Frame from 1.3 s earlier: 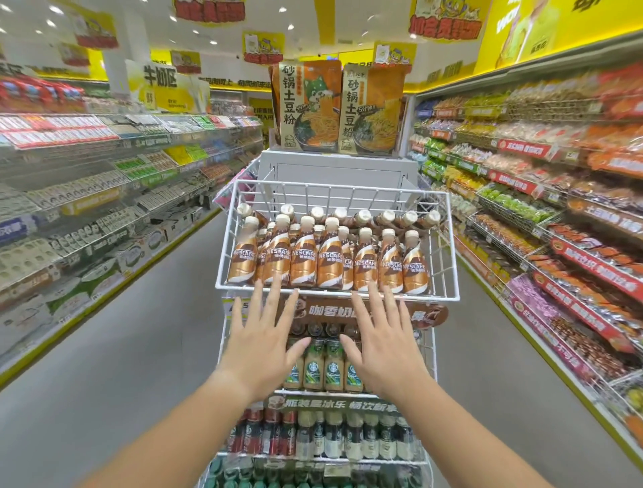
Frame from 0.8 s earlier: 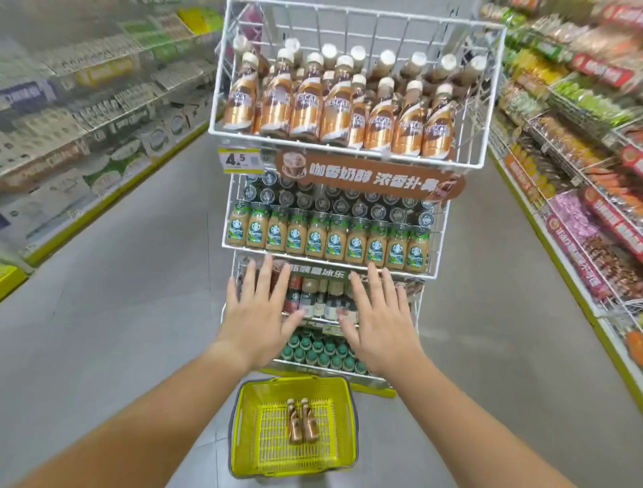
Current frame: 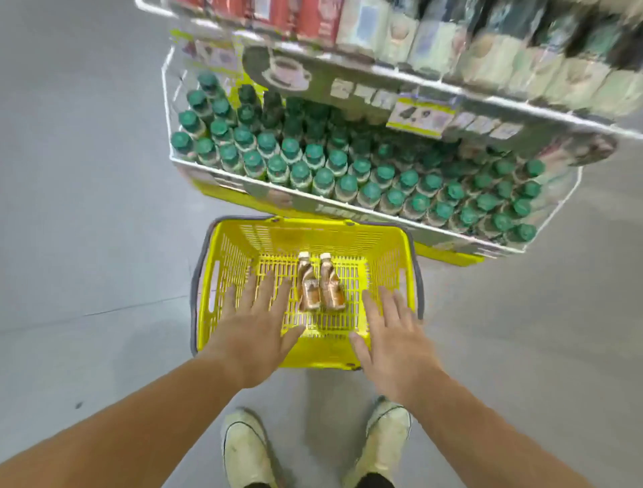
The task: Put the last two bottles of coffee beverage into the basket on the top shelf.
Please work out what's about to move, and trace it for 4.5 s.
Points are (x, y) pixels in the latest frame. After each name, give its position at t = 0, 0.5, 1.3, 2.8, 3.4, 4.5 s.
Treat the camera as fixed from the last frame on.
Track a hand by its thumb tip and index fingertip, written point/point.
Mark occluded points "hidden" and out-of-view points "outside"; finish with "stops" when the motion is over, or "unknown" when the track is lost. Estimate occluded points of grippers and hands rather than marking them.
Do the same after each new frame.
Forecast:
brown Nescafe coffee bottle with white cap: (308, 284) (308, 284) (288, 263) hidden hidden hidden
brown Nescafe coffee bottle with white cap: (332, 284) (332, 284) (345, 259) hidden hidden hidden
left hand: (303, 321)/(285, 276) (317, 297)/(299, 272) (299, 298)/(291, 271) unknown
right hand: (351, 328)/(367, 285) (332, 288)/(347, 271) (336, 279)/(348, 273) unknown

